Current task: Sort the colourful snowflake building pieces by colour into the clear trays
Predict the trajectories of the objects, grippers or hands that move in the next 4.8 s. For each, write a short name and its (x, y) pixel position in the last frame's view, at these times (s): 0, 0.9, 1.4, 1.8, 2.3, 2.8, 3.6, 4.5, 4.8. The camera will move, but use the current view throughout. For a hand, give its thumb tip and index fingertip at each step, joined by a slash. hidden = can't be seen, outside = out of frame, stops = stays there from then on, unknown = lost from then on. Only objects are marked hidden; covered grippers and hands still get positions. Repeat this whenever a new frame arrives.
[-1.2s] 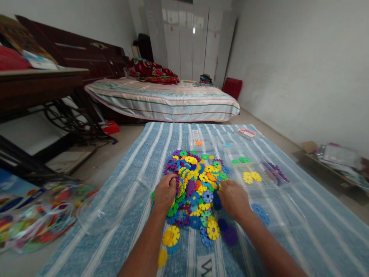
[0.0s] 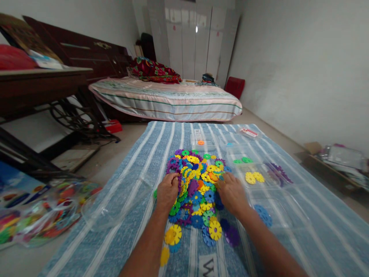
right hand: (219, 188)/(217, 187) (222, 185)/(219, 186) (239, 171)/(239, 174) (215, 179)/(215, 180) (238, 170)/(237, 174) (215, 179)/(214, 180) (219, 167)/(218, 171) (221, 179)/(219, 179) (221, 175)/(222, 179)

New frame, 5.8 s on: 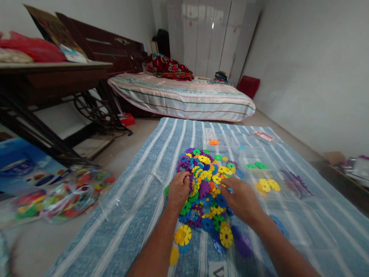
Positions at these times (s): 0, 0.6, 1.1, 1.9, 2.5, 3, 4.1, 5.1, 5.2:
purple snowflake piece: hidden hidden hidden hidden hidden (178, 184) (270, 166) hidden hidden
left hand: (186, 177)/(191, 175) (192, 176)/(194, 174) (202, 180)/(199, 181) (296, 157)/(292, 159) (209, 173)/(206, 179) (181, 185)/(179, 183) (262, 168)/(266, 166) (193, 189)/(192, 192) (190, 194)/(189, 198)
right hand: (222, 185)/(220, 187) (233, 200)/(229, 195) (232, 195)/(228, 192) (227, 191)/(223, 180) (232, 198)/(226, 197) (230, 201)/(226, 198) (229, 195)/(223, 189) (231, 199)/(225, 200) (231, 199)/(225, 200)

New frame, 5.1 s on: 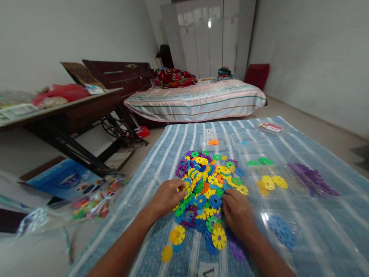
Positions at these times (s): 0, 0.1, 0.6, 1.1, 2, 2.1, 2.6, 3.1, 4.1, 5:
left hand: (185, 192)/(185, 194) (183, 197)/(183, 200) (186, 196)/(184, 205) (179, 193)/(180, 201) (221, 178)/(223, 179) (205, 185)/(208, 187) (181, 209)/(182, 211) (172, 205)/(175, 201) (174, 194)/(176, 197) (230, 176)/(233, 185)

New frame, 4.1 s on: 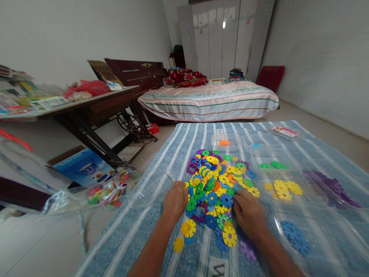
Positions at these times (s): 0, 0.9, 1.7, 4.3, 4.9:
large yellow snowflake piece: (189, 228) (189, 228) (189, 228) (261, 199) hidden
left hand: (186, 188)/(186, 190) (244, 175)/(246, 184) (194, 188)/(196, 191) unknown
right hand: (237, 200)/(232, 199) (237, 199)/(231, 197) (237, 200)/(232, 200) (264, 199)/(266, 206) (227, 236)/(225, 241)

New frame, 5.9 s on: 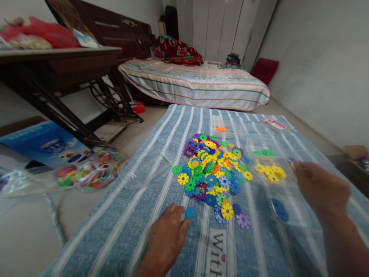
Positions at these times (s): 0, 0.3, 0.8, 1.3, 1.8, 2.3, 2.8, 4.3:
violet snowflake piece: (243, 220) (243, 220) (240, 216) (252, 203) (295, 161) (316, 170) stops
large yellow snowflake piece: (227, 211) (227, 211) (227, 211) (227, 211) (227, 211) (226, 205) (226, 199) (235, 207)
left hand: (183, 219)/(185, 219) (186, 215)/(190, 217) (200, 207)/(203, 209) (200, 205)/(201, 205) (200, 206)/(201, 211) (193, 201)/(196, 201) (192, 197)/(190, 193) (194, 201)/(195, 200)

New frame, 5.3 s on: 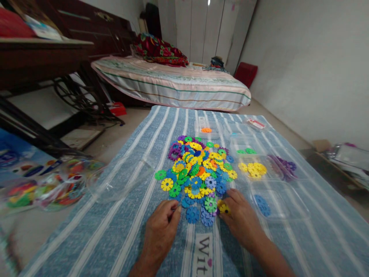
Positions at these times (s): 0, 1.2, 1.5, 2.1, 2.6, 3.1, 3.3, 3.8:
large yellow snowflake piece: (224, 208) (223, 207) (240, 183) hidden hidden hidden hidden hidden
green snowflake piece: (210, 204) (210, 204) (210, 204) (211, 205) (211, 204) (226, 185) (248, 148) (242, 149)
right hand: (225, 211)/(221, 206) (224, 208)/(223, 209) (240, 186)/(241, 189) (211, 212)/(210, 200) (215, 210)/(209, 206) (231, 186)/(224, 187) (246, 153)/(243, 154) (214, 213)/(214, 204)

